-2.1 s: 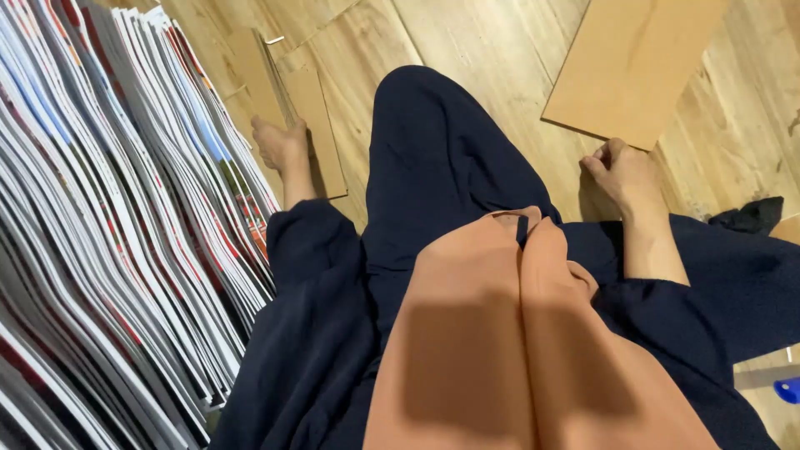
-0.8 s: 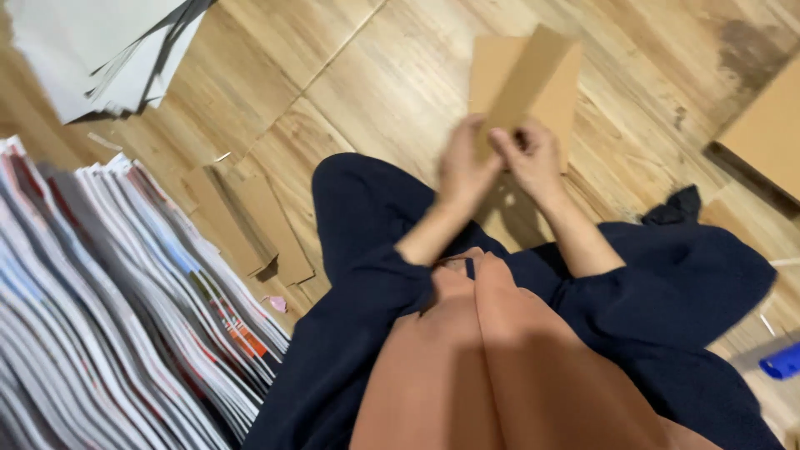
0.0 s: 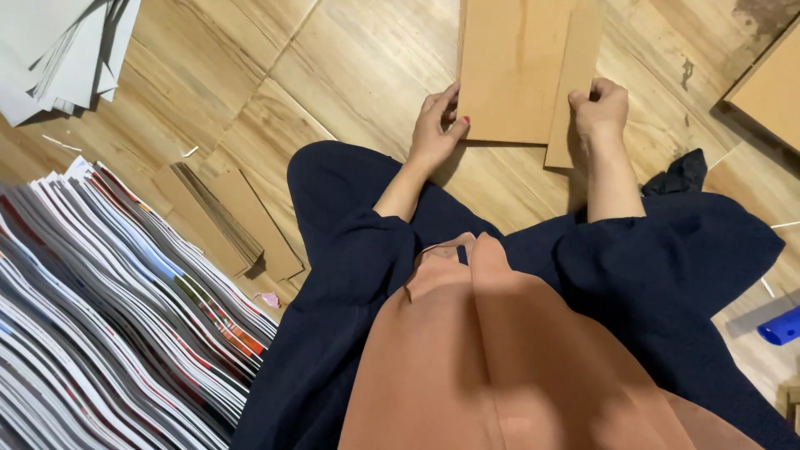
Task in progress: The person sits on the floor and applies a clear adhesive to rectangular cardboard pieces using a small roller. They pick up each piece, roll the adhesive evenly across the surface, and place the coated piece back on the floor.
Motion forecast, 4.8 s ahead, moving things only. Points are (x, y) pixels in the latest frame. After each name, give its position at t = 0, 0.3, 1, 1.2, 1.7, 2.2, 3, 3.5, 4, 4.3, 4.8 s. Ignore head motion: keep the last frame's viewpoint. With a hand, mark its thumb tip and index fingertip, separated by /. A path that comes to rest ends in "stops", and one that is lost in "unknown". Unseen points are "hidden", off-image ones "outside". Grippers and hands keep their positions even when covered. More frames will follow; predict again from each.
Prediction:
wide cardboard panel: (512, 69) (515, 75) (506, 91) (507, 91) (509, 90) (534, 66) (523, 93) stops
narrow cardboard strip: (574, 77) (581, 78) (572, 88) (571, 90) (574, 86) (495, 97) (472, 100) stops
left hand: (465, 118)/(457, 82) (471, 130)/(465, 93) (468, 123)/(461, 83) (468, 124)/(461, 83) (472, 165)/(459, 103) (452, 129)/(445, 91) (456, 130)/(456, 88) (456, 132)/(455, 87) (379, 104)/(348, 76) (240, 191)/(181, 201) (206, 221)/(199, 235)
right hand: (575, 95)/(574, 93) (583, 95)/(579, 91) (575, 91)/(574, 90) (576, 90)/(574, 85) (576, 107)/(578, 112) (502, 97)/(507, 88) (481, 94)/(488, 79) (482, 96)/(485, 75) (511, 99)/(514, 83) (531, 108)/(529, 103) (534, 135)/(525, 129)

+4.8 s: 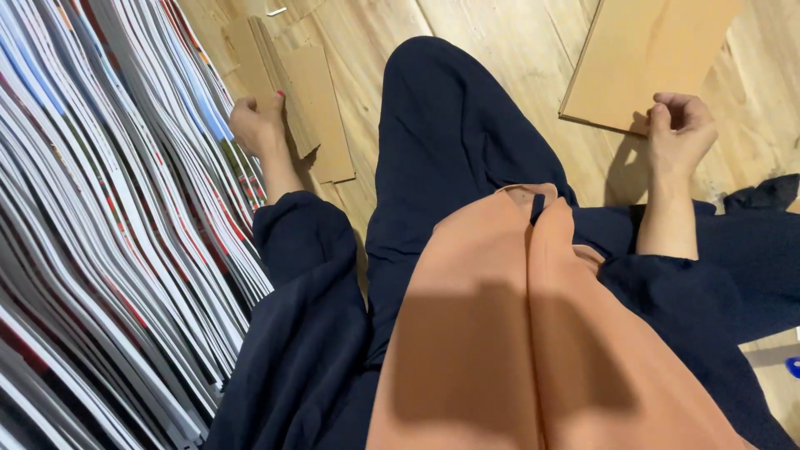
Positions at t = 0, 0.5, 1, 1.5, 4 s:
narrow cardboard strip: (256, 72) (324, 20) (664, 63) (641, 65) (659, 64)
left hand: (278, 93)/(267, 107) (357, 12)/(339, 5) (608, 62)/(618, 19) (587, 118)/(616, 27) unknown
right hand: (664, 108)/(658, 98) (646, 87)/(640, 83) (669, 68)/(667, 70) (644, 71)/(663, 52) (601, 131)/(644, 66)

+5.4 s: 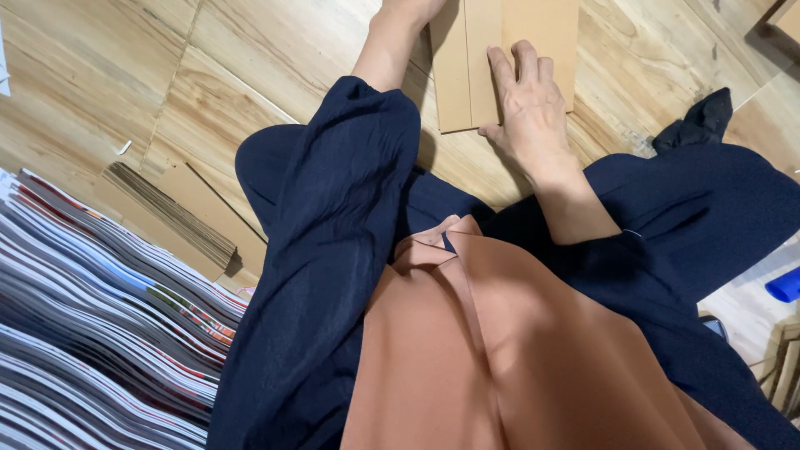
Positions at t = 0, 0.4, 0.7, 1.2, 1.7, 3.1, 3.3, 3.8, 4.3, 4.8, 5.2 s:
narrow cardboard strip: (484, 60) (485, 61) (486, 65) (486, 37) stops
narrow cardboard strip: hidden hidden hidden hidden (129, 204) (548, 17) (533, 30) (526, 41) (526, 37) (526, 39) (519, 38)
right hand: (483, 131)/(495, 51) (485, 133)/(496, 52) (485, 136)/(496, 53) (476, 98)/(508, 29) (506, 89)/(526, 53) (553, 26)/outside (541, 42)/(558, 5) (535, 42)/(552, 5) (536, 41)/(552, 5) (537, 43)/(550, 6) (553, 25)/(560, 1)

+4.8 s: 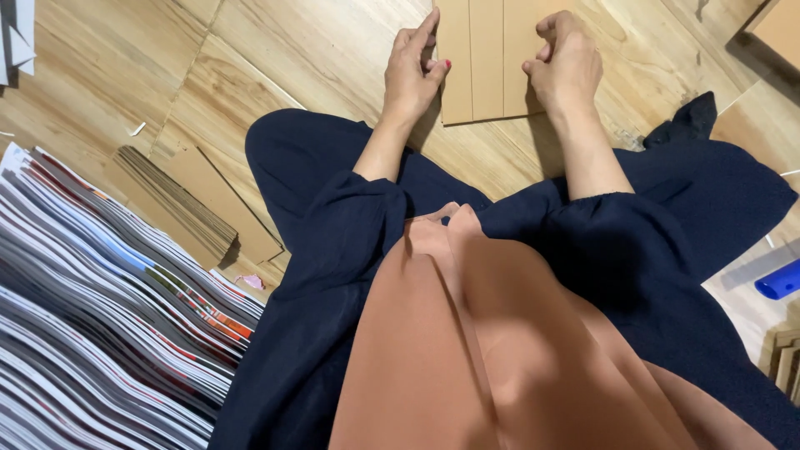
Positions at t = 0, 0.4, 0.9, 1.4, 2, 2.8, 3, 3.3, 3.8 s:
narrow cardboard strip: hidden hidden (124, 191) (121, 200) (348, 103) (567, 53) (556, 57) (554, 59) (552, 65)
left hand: (442, 61)/(434, 10) (354, 43)/(330, 32) (164, 198)/(131, 211) (155, 208)/(137, 220) (312, 84)/(315, 75) (488, 88)/(457, 16) (460, 132)/(428, 37) (457, 139)/(432, 41) (455, 138)/(433, 41)
right hand: (531, 64)/(543, 31) (545, 49)/(552, 27) (554, 48)/(553, 40) (560, 55)/(557, 46) (542, 63)/(537, 60) (585, 24)/(595, 26) (571, 33)/(578, 34) (566, 36)/(576, 32) (566, 48)/(581, 37)

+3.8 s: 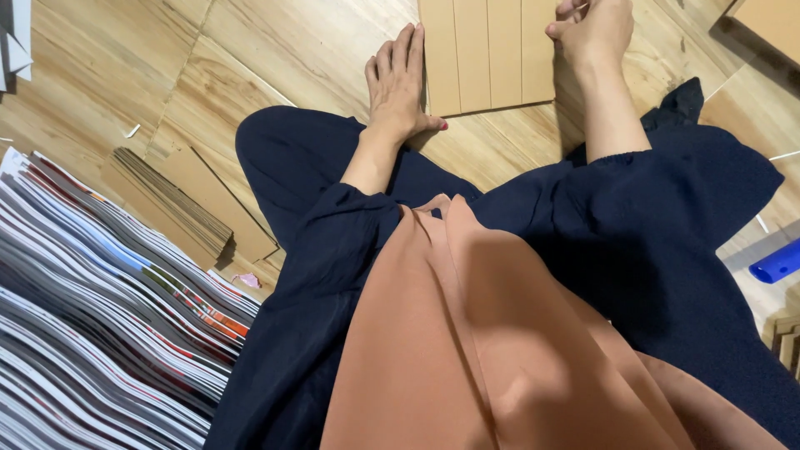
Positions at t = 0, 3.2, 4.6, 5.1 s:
narrow cardboard strip: (440, 56) outside outside outside
narrow cardboard strip: (472, 55) outside outside outside
narrow cardboard strip: (505, 53) outside outside outside
narrow cardboard strip: (538, 50) outside stops
blue-handled glue roller: (776, 264) hidden outside outside
left hand: (444, 128)/(417, 29) (535, 16)/outside (431, 60)/(386, 30) (432, 60)/(388, 30)
right hand: (551, 33)/(564, 20) outside outside outside

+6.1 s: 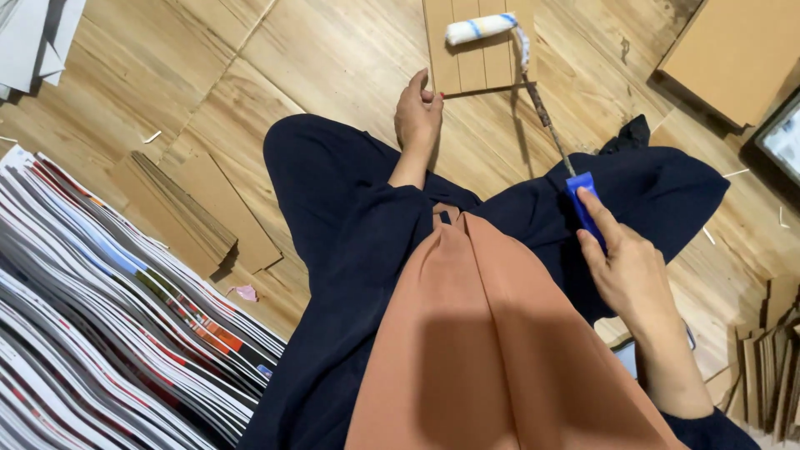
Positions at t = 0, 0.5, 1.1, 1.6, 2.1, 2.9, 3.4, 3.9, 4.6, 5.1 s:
narrow cardboard strip: (440, 53) (440, 46) (440, 41) (441, 36) (441, 32) (440, 29) (443, 46) (441, 57) (443, 60) (443, 66)
blue-handled glue roller: (585, 202) (550, 117) (547, 125) (611, 146) (588, 110) (593, 108) (603, 151) (615, 210) (632, 248) (597, 200)
right hand: (582, 234)/(582, 188) (549, 145)/(548, 103) (544, 155)/(540, 110) (606, 176)/(611, 130) (585, 138)/(585, 94) (592, 140)/(589, 95) (603, 181)/(599, 138) (617, 240)/(611, 195) (633, 280)/(626, 229) (601, 235)/(596, 188)

